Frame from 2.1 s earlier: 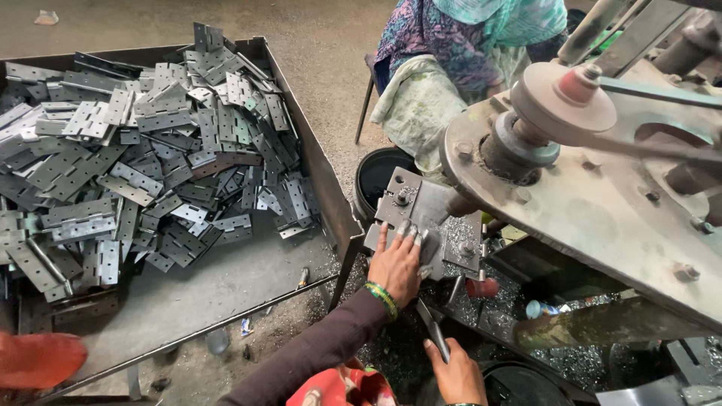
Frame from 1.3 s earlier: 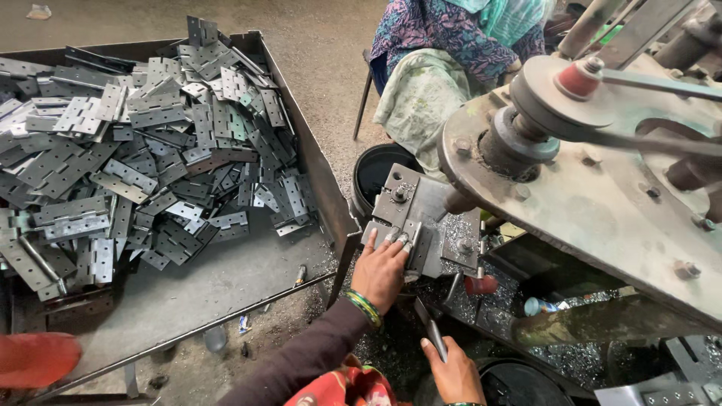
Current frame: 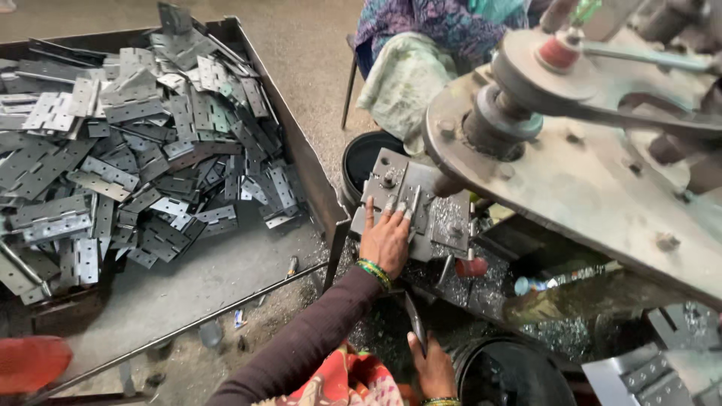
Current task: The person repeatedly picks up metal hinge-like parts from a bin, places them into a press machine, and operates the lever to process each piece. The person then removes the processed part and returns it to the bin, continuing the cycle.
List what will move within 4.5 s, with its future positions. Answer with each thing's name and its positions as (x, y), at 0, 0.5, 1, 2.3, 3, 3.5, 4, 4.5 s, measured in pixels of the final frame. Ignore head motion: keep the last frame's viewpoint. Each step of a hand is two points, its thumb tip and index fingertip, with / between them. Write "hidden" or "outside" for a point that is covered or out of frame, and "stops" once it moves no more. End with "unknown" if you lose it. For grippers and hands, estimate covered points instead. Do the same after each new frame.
metal machine lever handle: (416, 324) (422, 322) (428, 330) (447, 321) (438, 329) (456, 331) (477, 334) (471, 327)
steel butt hinge: (413, 209) (426, 208) (434, 202) (438, 198) (444, 197) hidden hidden hidden
left hand: (400, 235)/(405, 215) (413, 230)/(418, 214) (420, 221)/(427, 205) (428, 226)/(429, 215) (435, 233)/(432, 221) (386, 290)/(397, 274) (338, 187)/(335, 178) (322, 229)/(321, 216)
right hand: (411, 332)/(427, 331) (415, 336)/(432, 330) (425, 337)/(440, 340) (444, 332)/(454, 344) (433, 351)/(441, 360) (450, 344)/(459, 357) (468, 350)/(477, 352) (463, 343)/(474, 347)

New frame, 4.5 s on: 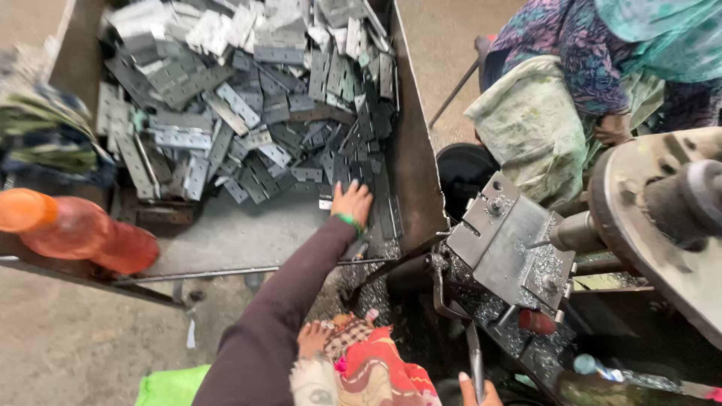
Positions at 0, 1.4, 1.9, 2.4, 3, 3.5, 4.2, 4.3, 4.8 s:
metal machine lever handle: (475, 356) (454, 336) (453, 334) (460, 327) (457, 330) (460, 331) (456, 336) (451, 333) (459, 333)
steel butt hinge: hidden (365, 189) (485, 253) (489, 240) (488, 244) (490, 243) (491, 246) (492, 245) (496, 237)
left hand: (367, 207)/(371, 194) (363, 199)/(368, 180) (466, 290)/(485, 263) (473, 265)/(479, 233) (464, 266)/(475, 242) (466, 265)/(473, 248) (463, 264)/(478, 243) (465, 263)/(480, 241) (467, 256)/(478, 241)
right hand: (461, 368)/(470, 377) (444, 348)/(450, 355) (444, 350)/(450, 363) (456, 339)/(462, 355) (454, 345)/(457, 360) (458, 342)/(463, 355) (451, 347)/(455, 363) (442, 347)/(445, 365) (454, 346)/(460, 361)

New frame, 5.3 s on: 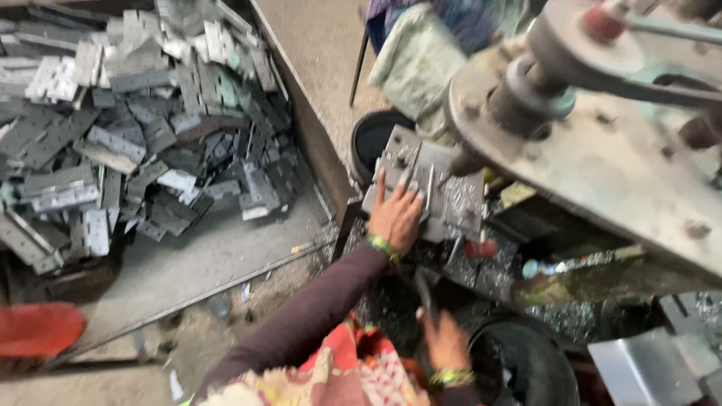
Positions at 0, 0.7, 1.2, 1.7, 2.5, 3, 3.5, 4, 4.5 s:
steel butt hinge: (429, 189) (429, 174) (432, 167) (432, 168) hidden hidden hidden hidden hidden
steel butt hinge: hidden hidden hidden hidden (422, 222) (420, 198) stops
left hand: (412, 212)/(418, 194) (415, 190)/(418, 180) (418, 185)/(419, 173) (411, 192)/(421, 175) (425, 230)/(430, 213) (420, 236)/(425, 219) (409, 234)/(406, 204) (404, 229)/(406, 206) (403, 228)/(407, 207)
right hand: (421, 309)/(434, 305) (429, 311)/(440, 323) (414, 314)/(427, 323) (410, 318)/(418, 334) (421, 304)/(430, 316) (418, 304)/(431, 312) (420, 299)/(431, 307) (422, 304)/(432, 312) (415, 305)/(427, 309)

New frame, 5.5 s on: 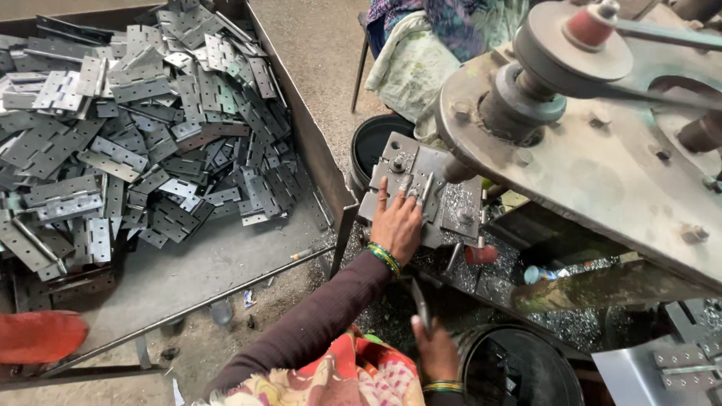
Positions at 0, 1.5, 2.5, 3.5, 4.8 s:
steel butt hinge: (425, 196) (427, 173) (427, 155) stops
left hand: (410, 218)/(412, 209) (415, 198)/(418, 188) (414, 211)/(417, 179) (318, 252)/(331, 245) (303, 235)/(288, 220)
right hand: (416, 317)/(426, 330) (416, 319)/(429, 324) (419, 321)/(432, 328) (426, 329)/(437, 339) (425, 325)/(432, 327)

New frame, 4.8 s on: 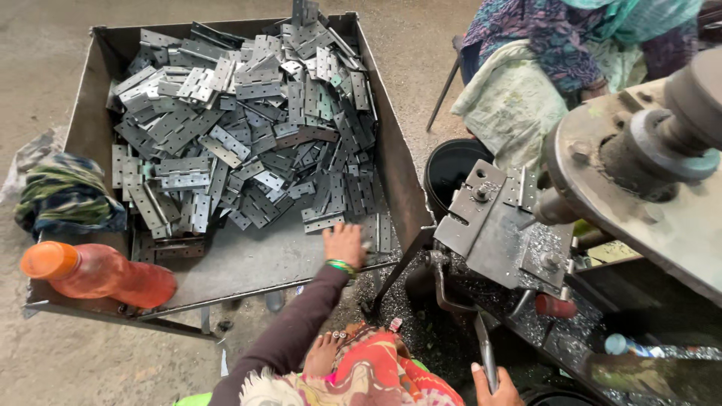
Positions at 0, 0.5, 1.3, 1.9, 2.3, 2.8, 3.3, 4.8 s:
steel butt hinge: hidden (377, 221) (480, 251) (498, 252) (501, 244) (493, 295) (496, 264) (494, 238)
left hand: (369, 246)/(357, 228) (371, 228)/(363, 210) (475, 268)/(462, 237) (477, 270)/(510, 248) (476, 261)/(498, 246) (473, 308)/(500, 289) (487, 294)/(493, 253) (468, 255)/(482, 241)
right hand: (477, 368)/(484, 372) (476, 371)/(482, 383) (469, 356)/(478, 365) (472, 355)/(481, 362) (469, 356)/(475, 368) (467, 357)/(472, 370) (464, 356)/(473, 358) (475, 358)/(490, 365)

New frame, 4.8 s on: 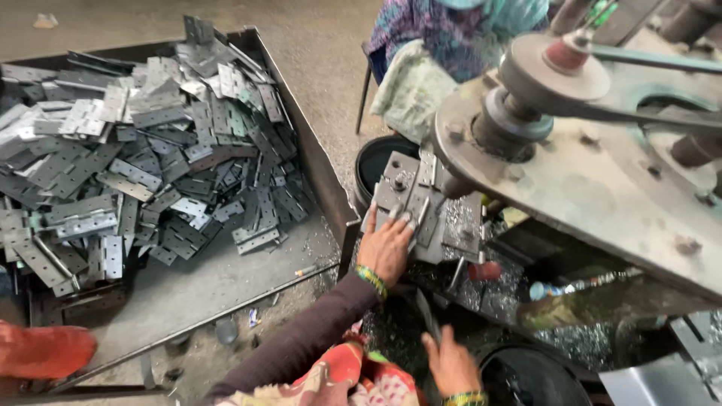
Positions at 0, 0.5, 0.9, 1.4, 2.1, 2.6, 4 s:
steel butt hinge: (431, 170) (431, 170) (433, 166) (433, 154) hidden hidden hidden
steel butt hinge: (420, 221) (425, 211) (428, 209) (430, 202) (430, 189) (429, 190) hidden
left hand: (400, 241)/(410, 225) (409, 235)/(417, 219) (406, 234)/(417, 221) (416, 217)/(420, 210) (420, 208)/(421, 203) (420, 211)/(422, 199) (436, 232)/(425, 215)
right hand: (428, 336)/(442, 339) (423, 332)/(437, 339) (420, 337)/(431, 342) (430, 331)/(442, 342) (421, 334)/(437, 341) (432, 332)/(445, 347) (429, 320)/(438, 334)

